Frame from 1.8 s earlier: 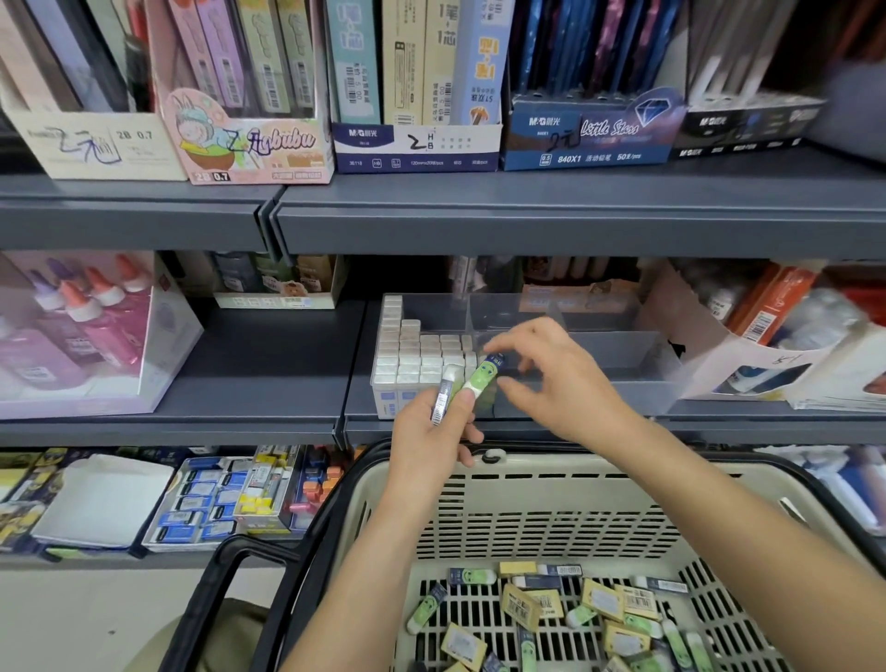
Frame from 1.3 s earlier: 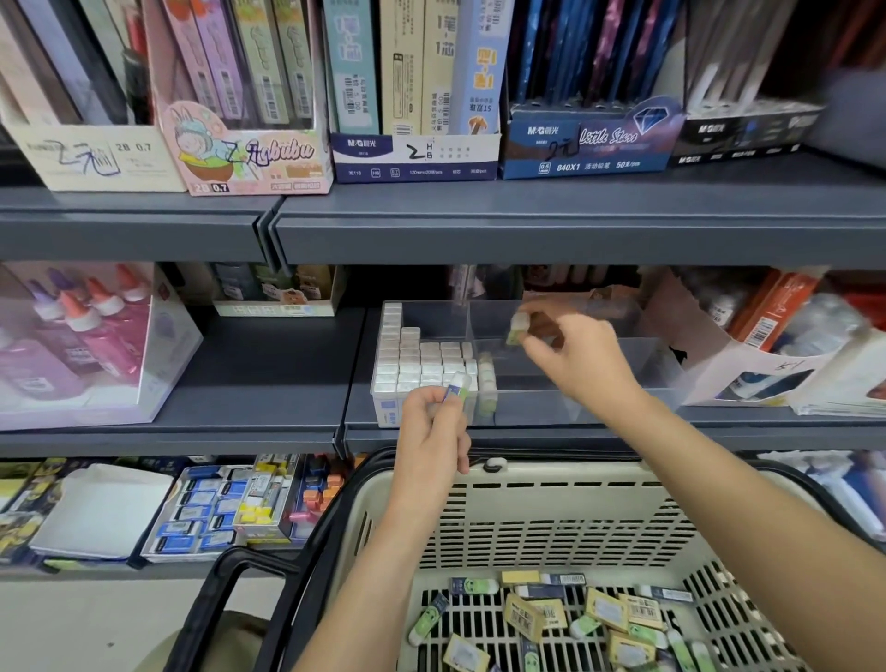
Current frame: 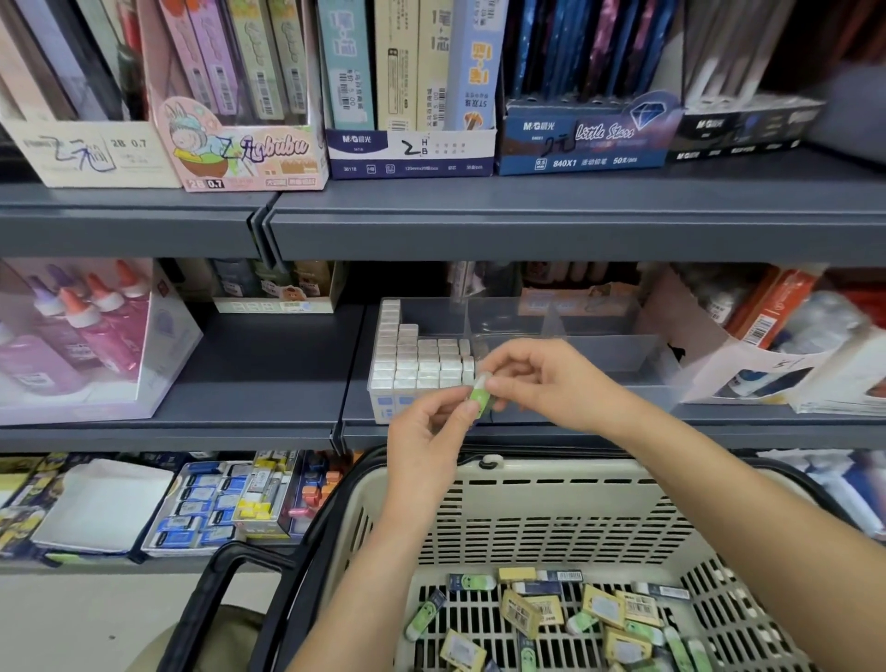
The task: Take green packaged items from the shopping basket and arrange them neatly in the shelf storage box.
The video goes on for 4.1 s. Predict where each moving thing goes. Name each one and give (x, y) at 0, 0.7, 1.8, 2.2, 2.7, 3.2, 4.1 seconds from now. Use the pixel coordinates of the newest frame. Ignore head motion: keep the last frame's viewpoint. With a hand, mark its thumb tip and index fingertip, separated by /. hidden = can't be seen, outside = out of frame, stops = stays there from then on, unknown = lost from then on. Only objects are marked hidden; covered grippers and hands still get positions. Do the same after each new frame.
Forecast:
green and navy eraser: (479, 398) (502, 397) stops
left hand: (473, 400)/(475, 384) (413, 399)/(389, 369) (434, 595)/(439, 576) (431, 616)/(436, 596) (497, 641)/(503, 616) (495, 645)/(502, 620) (516, 610)/(511, 609)
right hand: (485, 380)/(479, 379) (504, 376)/(493, 382) outside outside/(491, 654) (575, 627)/(566, 607) (572, 640)/(567, 616) (547, 667)/(556, 634)

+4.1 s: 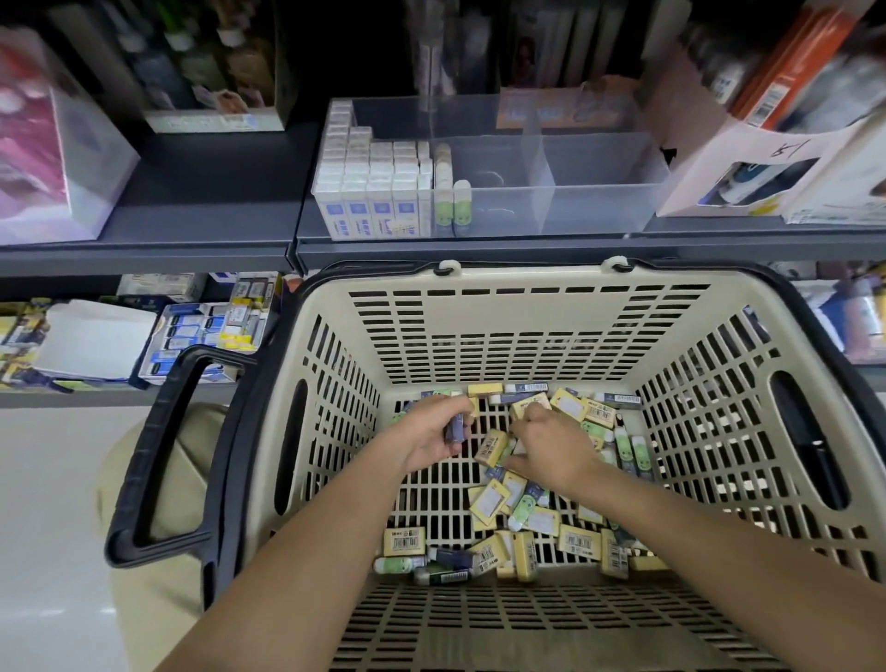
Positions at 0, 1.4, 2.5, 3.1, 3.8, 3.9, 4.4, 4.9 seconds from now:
green and navy eraser: (525, 509) (524, 508) (542, 472) (515, 409) (504, 188) (497, 150) (464, 185) (457, 188)
green and navy eraser: hidden (477, 438) (474, 440) (486, 402) (450, 256) (437, 242) (425, 236) (423, 233)
green and navy eraser: hidden hidden (460, 441) (470, 399) (428, 241) (412, 225) (397, 221) (395, 218)
green and navy eraser: hidden hidden (446, 442) (454, 402) (407, 243) (390, 231) (380, 229) (377, 226)
left hand: (477, 413)/(473, 413) (501, 426)/(490, 416) (493, 434)/(480, 419) (507, 399)/(498, 389) (460, 238)/(452, 233) (438, 222)/(437, 221) (425, 218)/(420, 216) (424, 218)/(423, 213)
right hand: (504, 456)/(516, 435) (540, 496)/(531, 470) (538, 499)/(547, 454) (520, 421)/(509, 406) (519, 171)/(514, 161) (507, 139)/(508, 137) (451, 176)/(451, 184) (437, 187)/(452, 202)

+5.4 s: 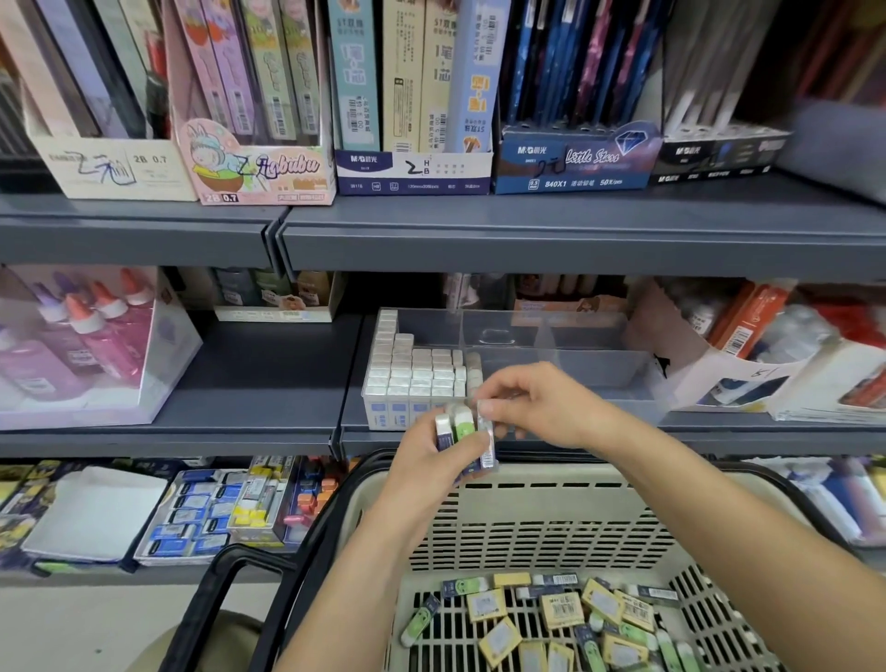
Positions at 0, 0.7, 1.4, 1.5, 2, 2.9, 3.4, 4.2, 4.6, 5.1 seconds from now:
green and navy eraser: (486, 438) (490, 378) stops
green and navy eraser: (464, 424) (429, 410) (435, 412) (441, 411) (463, 414) (490, 365) stops
green and navy eraser: hidden hidden (420, 404) (427, 405) (452, 420) (439, 396) (469, 389) (496, 335) (495, 343) (491, 355)
green and navy eraser: (444, 432) (410, 419) (413, 422) (414, 423) (438, 429) (414, 416) (427, 414) (432, 398) stops
left hand: (488, 433)/(487, 415) (450, 412)/(451, 406) (456, 415)/(455, 406) (460, 416)/(458, 407) (477, 425)/(479, 419) (445, 403)/(441, 387) (455, 400)/(454, 389) (438, 402)/(432, 385) stops
right hand: (473, 409)/(473, 413) (485, 369)/(484, 371) (480, 413)/(479, 363) (475, 401)/(478, 356) (466, 414)/(464, 401) (502, 360)/(491, 363) (471, 379)/(468, 379) (496, 331)/(496, 328) (497, 337)/(497, 334) (495, 354)/(494, 350)

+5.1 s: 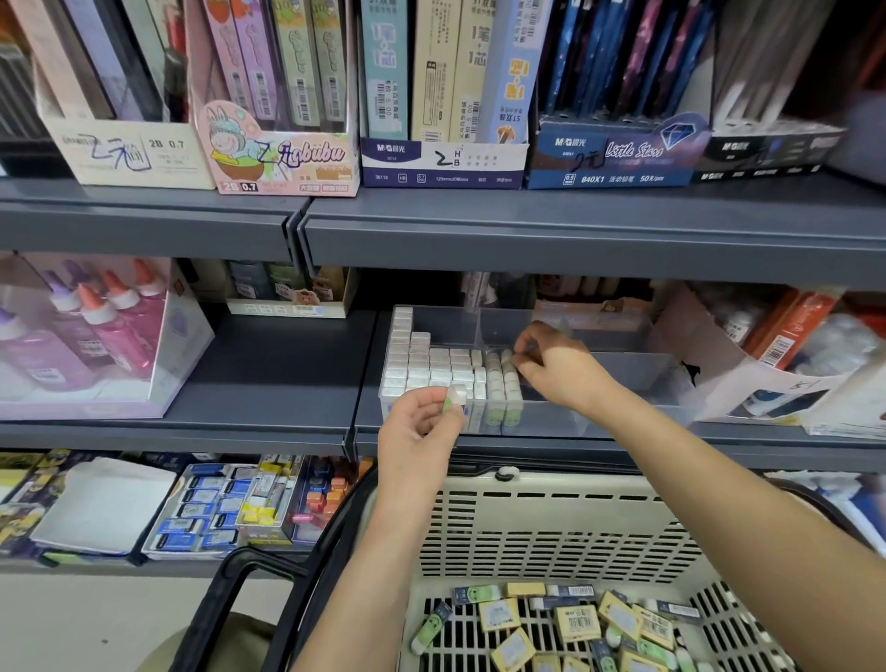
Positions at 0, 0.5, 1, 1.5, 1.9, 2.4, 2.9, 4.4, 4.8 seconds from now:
green and navy eraser: (453, 402) (475, 408) (524, 426) (537, 391) (530, 409) stops
left hand: (460, 404)/(452, 388) (484, 418)/(473, 398) (507, 437)/(503, 418) (449, 412)/(448, 396) (460, 415)/(460, 403) (504, 586)/(510, 574) (448, 649)/(459, 633) (454, 650)/(461, 635) (456, 651)/(454, 622)
right hand: (515, 356)/(515, 353) (494, 379)/(489, 381) (533, 410)/(534, 404) (534, 385)/(533, 383) (538, 410)/(524, 391) (551, 578)/(539, 565) outside outside outside

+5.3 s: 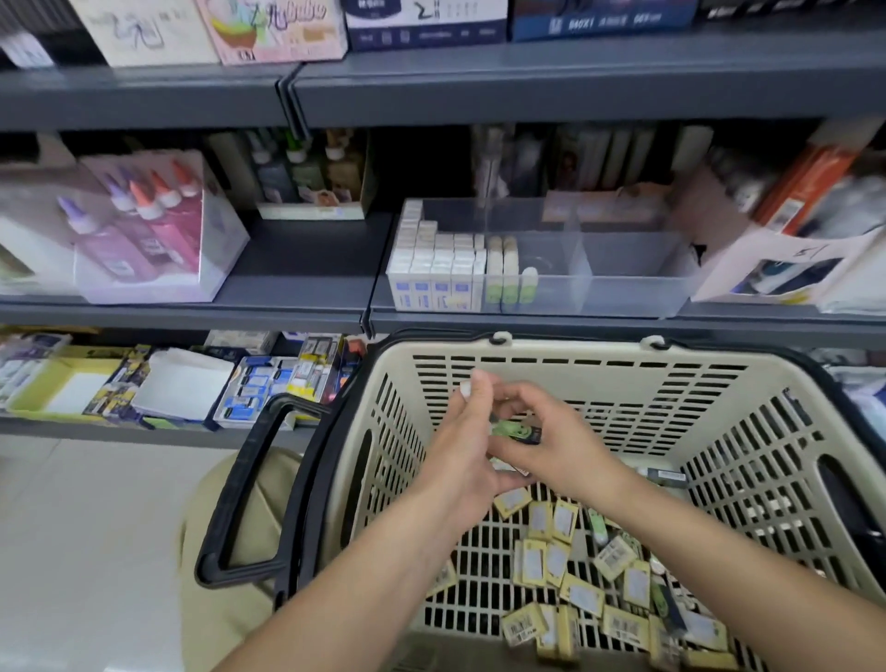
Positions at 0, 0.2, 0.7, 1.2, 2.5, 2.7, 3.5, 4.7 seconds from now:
green and navy eraser: (515, 431) (530, 425) (544, 306) (528, 261) stops
green and navy eraser: (480, 464) (492, 427) (483, 331) (462, 289) (543, 232) (534, 243) (538, 245) (525, 256)
green and navy eraser: hidden (490, 397) (472, 361) (443, 288) (461, 281) (464, 272) (465, 274) (534, 228)
left hand: (482, 367)/(506, 375) (482, 356)/(512, 382) (483, 300)/(484, 309) (456, 263)/(474, 268) (469, 276)/(481, 269) (473, 271)/(477, 252) (474, 281)/(474, 259) (421, 280)/(411, 256)
right hand: (480, 437)/(477, 393) (513, 420)/(496, 388) (540, 299)/(550, 286) (525, 254)/(527, 251) (553, 210)/(547, 210) (538, 224)/(534, 227) (539, 227)/(535, 231) (537, 222)/(533, 221)

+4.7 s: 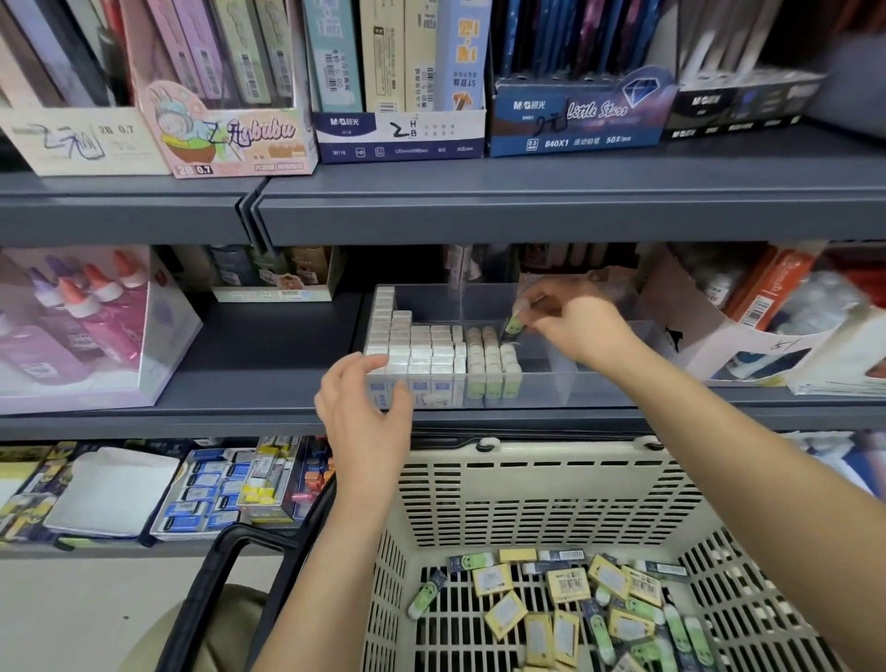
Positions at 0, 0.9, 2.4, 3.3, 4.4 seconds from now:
green and navy eraser: (515, 321) (509, 348) hidden hidden hidden
green and navy eraser: hidden hidden hidden (512, 630) (524, 517)
left hand: (398, 382)/(386, 356) (453, 439)/(449, 410) (401, 572)/(403, 532) (495, 569)/(488, 550) (526, 499)/(525, 486)
right hand: (518, 315)/(514, 316) (551, 375)/(538, 370) (516, 566)/(493, 545) (544, 618)/(527, 608) (566, 545)/(555, 537)

